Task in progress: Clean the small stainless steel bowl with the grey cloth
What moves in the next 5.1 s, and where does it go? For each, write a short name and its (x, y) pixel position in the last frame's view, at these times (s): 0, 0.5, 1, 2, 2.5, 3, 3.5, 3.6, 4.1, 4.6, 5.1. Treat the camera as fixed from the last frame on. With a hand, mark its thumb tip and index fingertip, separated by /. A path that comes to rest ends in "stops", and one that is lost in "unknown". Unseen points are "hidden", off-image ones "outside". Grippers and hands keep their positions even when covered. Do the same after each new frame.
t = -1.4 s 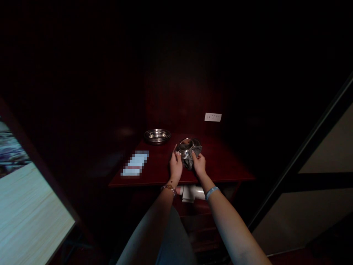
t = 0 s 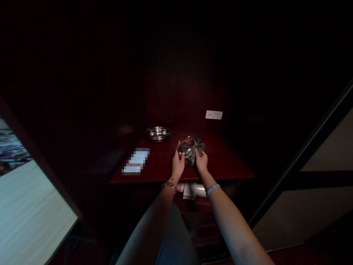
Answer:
grey cloth: (195, 153) (193, 155) (191, 155) (197, 153) (193, 155) (197, 151) (196, 152) (194, 153) (199, 151) (196, 153) (203, 149)
left hand: (184, 153)/(180, 143) (186, 152)/(188, 152) (179, 151)/(177, 145) (187, 154)/(183, 147) (181, 152)/(182, 150) (180, 154)/(177, 147) (188, 154)/(181, 145) (184, 153)/(180, 145) (187, 153)/(180, 146) stops
right hand: (195, 149)/(194, 150) (193, 150)/(190, 153) (192, 150)/(191, 152) (197, 149)/(194, 154) (195, 150)/(193, 153) (198, 149)/(197, 149) (196, 150)/(194, 153) (194, 151)/(192, 153) (197, 150)/(196, 152) (196, 151)/(194, 153) (203, 149)/(202, 149)

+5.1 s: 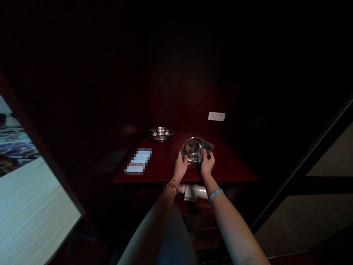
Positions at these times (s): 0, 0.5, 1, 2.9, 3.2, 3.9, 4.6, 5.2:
small stainless steel bowl: (193, 149) (188, 149) (190, 149) (195, 155) (193, 153) (197, 152) (194, 149) (190, 155)
grey cloth: (205, 150) (203, 150) (195, 153) (210, 151) (206, 152) (205, 164) (199, 159) (197, 151)
left hand: (188, 156)/(185, 148) (185, 155)/(182, 149) (185, 157)/(181, 148) (185, 153)/(176, 148) (187, 156)/(182, 150) (199, 165)/(199, 161) (191, 154)/(194, 153) (186, 151)/(191, 152)
right hand: (206, 151)/(205, 150) (206, 152)/(210, 147) (199, 156)/(196, 151) (207, 153)/(206, 150) (204, 153)/(203, 150) (210, 151)/(203, 149) (203, 153)/(200, 150) (201, 157)/(200, 152)

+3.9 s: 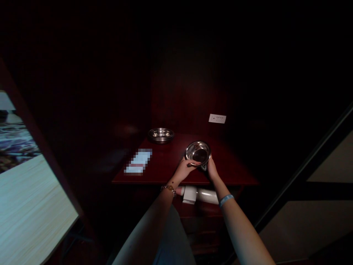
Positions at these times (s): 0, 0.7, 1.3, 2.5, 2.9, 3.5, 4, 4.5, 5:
small stainless steel bowl: (197, 154) (194, 151) (190, 157) (184, 159) stops
grey cloth: (205, 166) (199, 161) (197, 153) (184, 152) (186, 150) (195, 153) (196, 169) (190, 160) (188, 162)
left hand: (199, 167)/(199, 163) (191, 156)/(194, 155) (186, 153)/(191, 153) (181, 153)/(184, 153) (181, 153)/(185, 153) (179, 153)/(184, 153) stops
right hand: (210, 153)/(203, 151) (203, 155)/(200, 152) (201, 160)/(200, 154) (183, 155)/(181, 154) (185, 149)/(184, 149) (198, 152)/(194, 152) (197, 166)/(197, 156) (188, 172)/(181, 160) (190, 174)/(182, 163)

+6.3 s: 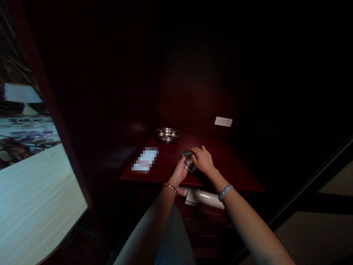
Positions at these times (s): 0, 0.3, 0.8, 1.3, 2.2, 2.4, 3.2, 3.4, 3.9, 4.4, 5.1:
grey cloth: (191, 158) (195, 152) (204, 161) (205, 160) (203, 161) (204, 161) stops
right hand: (193, 155)/(189, 151) (198, 154)/(194, 150) (208, 161)/(204, 156) (209, 161)/(205, 156) (206, 163)/(201, 159) (208, 162)/(204, 157) (210, 163)/(204, 161) stops

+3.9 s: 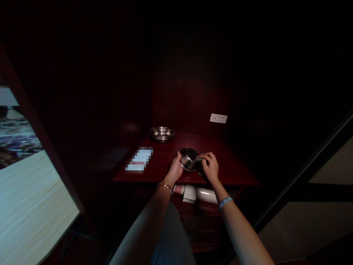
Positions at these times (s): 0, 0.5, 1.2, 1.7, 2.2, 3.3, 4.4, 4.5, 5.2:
grey cloth: (199, 160) (199, 161) (200, 161) (203, 157) (195, 166) (188, 156) (193, 149) (195, 151) (202, 163)
right hand: (205, 160)/(198, 158) (204, 160)/(198, 158) (205, 160)/(198, 158) (207, 158)/(205, 151) (197, 164)/(195, 153) (194, 173)/(183, 162) (193, 147)/(192, 145) (196, 149)/(194, 147) (201, 161)/(201, 159)

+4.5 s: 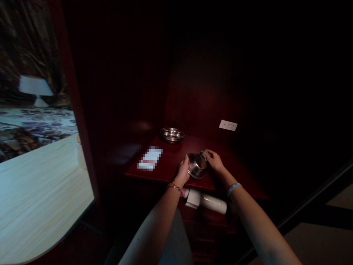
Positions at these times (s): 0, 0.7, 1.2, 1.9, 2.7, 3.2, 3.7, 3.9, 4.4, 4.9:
grey cloth: (204, 155) (210, 169) (206, 172) (205, 162) (212, 158) (211, 163) (208, 161) (206, 161) (193, 154) (204, 154)
right hand: (205, 153)/(204, 152) (210, 166)/(210, 164) (208, 170)/(208, 168) (204, 160)/(202, 156) (213, 158)/(214, 152) (212, 164)/(210, 160) (208, 162)/(206, 158) (206, 162)/(203, 158) (191, 153)/(189, 150) (204, 151)/(203, 152)

